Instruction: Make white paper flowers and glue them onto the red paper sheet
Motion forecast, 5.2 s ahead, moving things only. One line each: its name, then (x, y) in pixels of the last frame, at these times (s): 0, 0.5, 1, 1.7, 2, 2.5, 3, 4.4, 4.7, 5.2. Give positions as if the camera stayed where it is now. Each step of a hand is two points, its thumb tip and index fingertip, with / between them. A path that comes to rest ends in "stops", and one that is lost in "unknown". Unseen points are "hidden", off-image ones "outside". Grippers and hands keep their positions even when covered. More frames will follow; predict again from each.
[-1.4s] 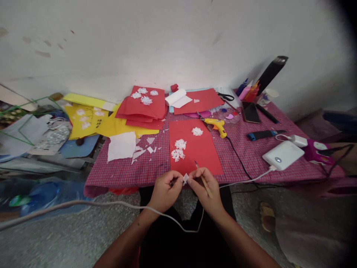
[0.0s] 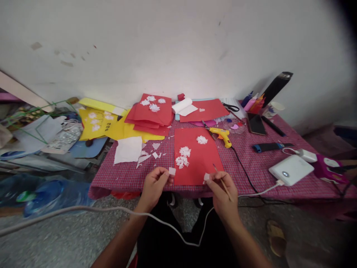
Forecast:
wooden-handled paper curling tool: (223, 183) (226, 184) (216, 187) (209, 192) (208, 190) (215, 190) (212, 199) (214, 194) stops
small white paper piece: (206, 178) (210, 175) (200, 180) (190, 189) (189, 186) (185, 182) (184, 183) (186, 191) (187, 194) (190, 196)
small white paper piece: (172, 171) (160, 168) stops
left hand: (169, 172)/(169, 176) (154, 159)/(160, 155) (179, 186)/(183, 180) (192, 190)/(188, 191) (190, 187)/(187, 188) (185, 181)/(185, 184) (184, 181)/(184, 184) (187, 190)/(183, 191) (189, 194)/(186, 193) (192, 198)/(190, 199)
right hand: (209, 180)/(217, 180) (211, 177)/(218, 177) (202, 184)/(208, 182) (195, 190)/(199, 189) (195, 189)/(199, 188) (212, 184)/(201, 175) (205, 191)/(195, 190) (206, 186)/(197, 190) (205, 186)/(198, 193) (204, 190)/(200, 193)

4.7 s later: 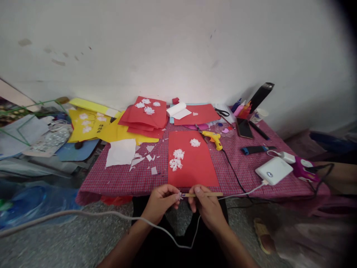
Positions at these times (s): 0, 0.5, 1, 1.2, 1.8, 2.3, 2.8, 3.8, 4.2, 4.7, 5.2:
wooden-handled paper curling tool: (204, 194) (205, 193) (205, 195) (205, 196) (201, 196) (215, 186) (217, 169) (217, 172) (217, 172) (209, 197) (201, 197)
small white paper piece: (180, 196) (183, 198) (185, 199) (186, 202) (181, 201) (176, 191) (179, 165) (180, 169) (180, 169) hidden hidden
small white paper piece: (154, 170) (154, 170) (154, 170) (154, 170) (154, 170) (154, 170) (154, 170) (154, 171) (155, 172) (172, 178) (175, 180)
left hand: (182, 196)/(179, 196) (185, 200)/(183, 201) (184, 202)/(184, 203) (184, 204)/(184, 206) (181, 203)/(180, 203) (177, 191)/(176, 192) (176, 168)/(178, 167) (153, 173)/(153, 171) (154, 172)/(153, 175) (171, 177)/(170, 176) (176, 181)/(175, 180)
right hand: (197, 187)/(190, 195) (196, 191)/(192, 194) (194, 195)/(194, 201) (194, 195)/(192, 194) (189, 198)/(188, 200) (203, 185)/(201, 185) (205, 168)/(204, 169) (205, 170)/(204, 170) (204, 170)/(204, 170) (193, 192)/(190, 189) (188, 193)/(185, 192)

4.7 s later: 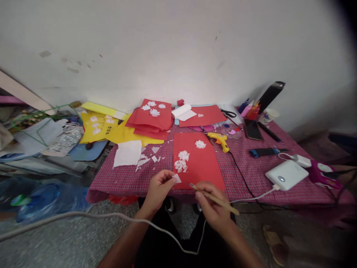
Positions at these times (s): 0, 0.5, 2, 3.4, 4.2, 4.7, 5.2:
wooden-handled paper curling tool: (215, 199) (207, 199) (209, 190) (207, 196) (206, 191) (205, 190) (207, 197)
small white paper piece: (177, 179) (181, 181) (183, 188) (184, 191) (187, 194) (187, 196) (188, 199)
left hand: (176, 178)/(175, 177) (181, 182)/(180, 181) (185, 189)/(184, 183) (182, 192)/(187, 183) (185, 196)/(191, 188) (185, 197)/(191, 187) (186, 201)/(193, 191)

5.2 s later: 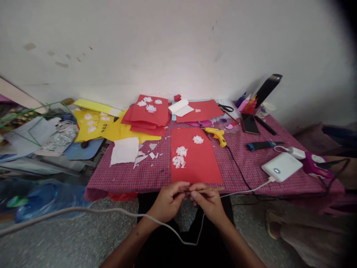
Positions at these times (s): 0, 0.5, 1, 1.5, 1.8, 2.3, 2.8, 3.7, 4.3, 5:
wooden-handled paper curling tool: (205, 191) (203, 189) (204, 189) (206, 190) (208, 190) (244, 162) (239, 161) (243, 151) (234, 140) hidden
yellow hot glue gun: (217, 133) (217, 133) (217, 133) (217, 133) (217, 133) (217, 133) (217, 133) (217, 133) (217, 133) (224, 126)
small white paper piece: (186, 194) (188, 197) (188, 195) (188, 194) (188, 195) (182, 165) (183, 170) stops
left hand: (184, 195)/(191, 186) (184, 200)/(192, 194) (186, 198)/(194, 194) (186, 197)/(192, 191) (187, 198)/(192, 192) (180, 164)/(186, 160) (174, 139)/(174, 137) (175, 126)/(175, 125) (175, 126)/(175, 125) (180, 131)/(180, 129)
right hand: (192, 192)/(190, 191) (192, 194)/(193, 193) (193, 191)/(193, 195) (194, 191)/(194, 195) (196, 190)/(195, 194) (229, 157)/(228, 160) (225, 159)/(223, 162) (230, 147)/(228, 143) (228, 137)/(228, 137) (223, 133)/(225, 132)

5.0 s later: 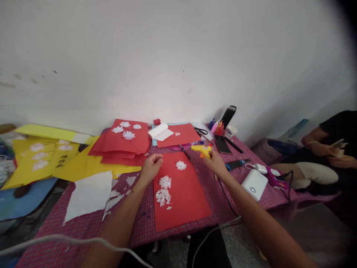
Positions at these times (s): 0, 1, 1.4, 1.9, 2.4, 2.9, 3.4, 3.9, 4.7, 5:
yellow hot glue gun: (203, 150) (205, 176) (203, 177) (201, 178) (202, 179) (201, 178) (200, 179) (212, 178) (217, 178) (217, 178)
left hand: (162, 160)/(163, 157) (163, 163)/(165, 161) (164, 163)/(165, 161) (164, 163)/(165, 161) (164, 162)/(165, 161) (164, 163)/(165, 161) (165, 164)/(166, 162) (168, 177)/(171, 179) (166, 196)/(171, 201) (170, 190)/(173, 193)
right hand: (204, 157)/(205, 156) (205, 189)/(201, 183) (203, 185)/(202, 187) (203, 185)/(207, 193) (203, 185)/(209, 193) (202, 185)/(210, 194) (199, 185)/(207, 193) (212, 184)/(206, 184) stops

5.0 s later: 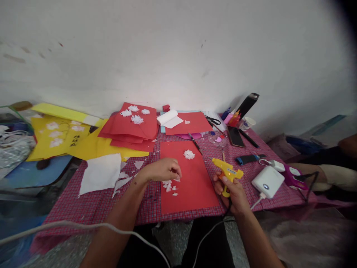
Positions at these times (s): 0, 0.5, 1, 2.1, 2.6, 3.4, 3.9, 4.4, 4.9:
white paper petal: (177, 179) (186, 167) (198, 166) stops
left hand: (178, 178)/(180, 181) (185, 165)/(187, 167) (197, 165)/(198, 167) (192, 169)/(199, 170) (198, 168)/(198, 171) (198, 168)/(199, 171) (199, 168)/(199, 171) (194, 163)/(199, 162) (178, 170)/(180, 172)

